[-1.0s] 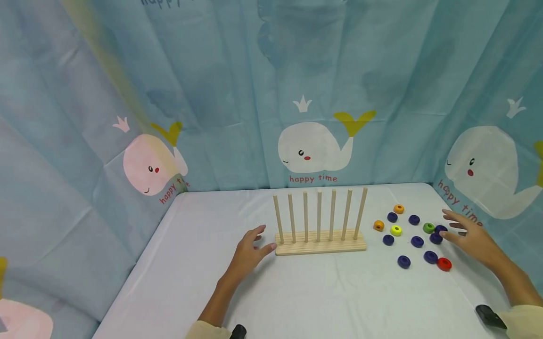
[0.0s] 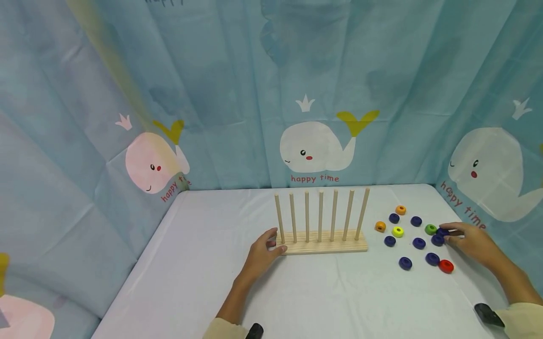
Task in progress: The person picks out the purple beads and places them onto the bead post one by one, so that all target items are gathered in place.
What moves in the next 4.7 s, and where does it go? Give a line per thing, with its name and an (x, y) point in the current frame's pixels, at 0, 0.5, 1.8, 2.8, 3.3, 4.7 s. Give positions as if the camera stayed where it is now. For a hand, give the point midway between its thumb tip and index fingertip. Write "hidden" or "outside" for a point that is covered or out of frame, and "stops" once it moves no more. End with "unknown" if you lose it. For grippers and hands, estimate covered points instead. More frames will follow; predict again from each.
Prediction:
purple bead: (443, 233) (444, 231) (421, 213) (399, 205) (392, 200) (371, 191)
right hand: (445, 236) (446, 233) (418, 215) (397, 206) (390, 201) (369, 194)

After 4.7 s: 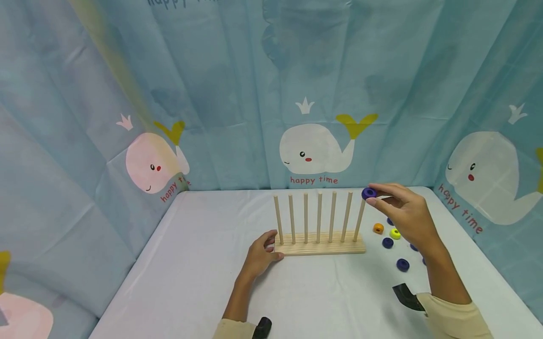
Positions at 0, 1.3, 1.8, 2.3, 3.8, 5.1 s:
purple bead: (369, 193) (331, 195) (320, 195) (308, 193) (283, 192) (281, 242)
right hand: (367, 196) (328, 197) (315, 197) (303, 195) (277, 193) (273, 194)

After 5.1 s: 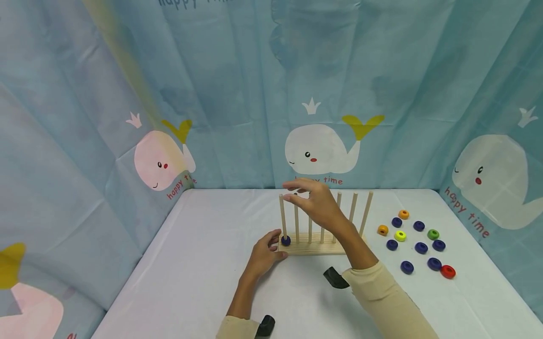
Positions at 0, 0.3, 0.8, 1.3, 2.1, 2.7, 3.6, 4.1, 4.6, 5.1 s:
right hand: (278, 193) (283, 191) (300, 190) (321, 192) (352, 199) (376, 200) (420, 202) (442, 210) (447, 221) (445, 230)

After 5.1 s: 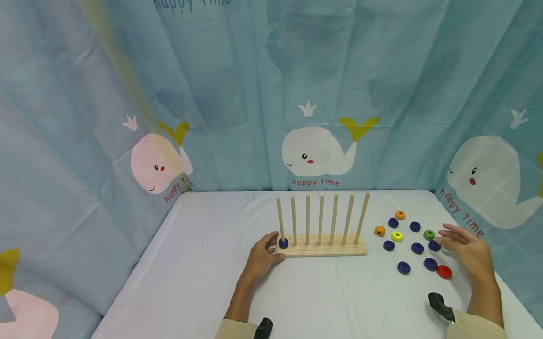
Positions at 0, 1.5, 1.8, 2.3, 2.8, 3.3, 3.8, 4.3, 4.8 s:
purple bead: (434, 246) (435, 245) (435, 242) (432, 230) (416, 219) (405, 211) (398, 205) (395, 202) (391, 196)
right hand: (441, 230) (437, 244) (439, 239) (436, 227) (416, 218) (405, 208) (398, 204) (394, 201) (390, 196)

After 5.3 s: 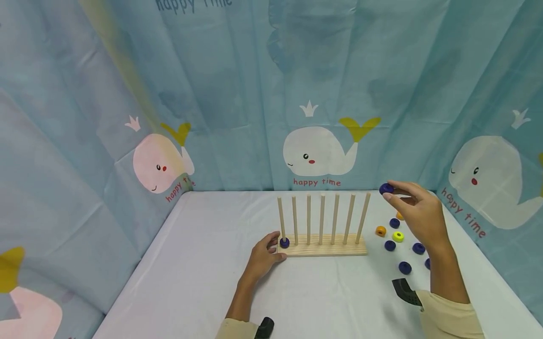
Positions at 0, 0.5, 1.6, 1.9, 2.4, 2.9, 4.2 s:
purple bead: (386, 189) (371, 188) (330, 191) (321, 193) (312, 197) (301, 197) (284, 198)
right hand: (385, 190) (369, 190) (326, 193) (317, 195) (306, 199) (295, 199) (277, 199)

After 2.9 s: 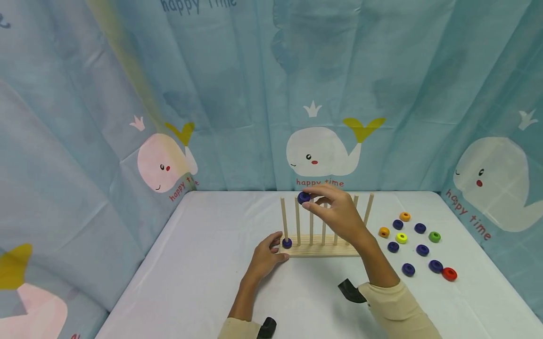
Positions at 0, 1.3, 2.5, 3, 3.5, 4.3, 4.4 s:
purple bead: (304, 198) (287, 198) (283, 195) (286, 240) stops
right hand: (298, 200) (280, 199) (277, 197) (282, 195) (293, 194) (324, 195) (328, 196)

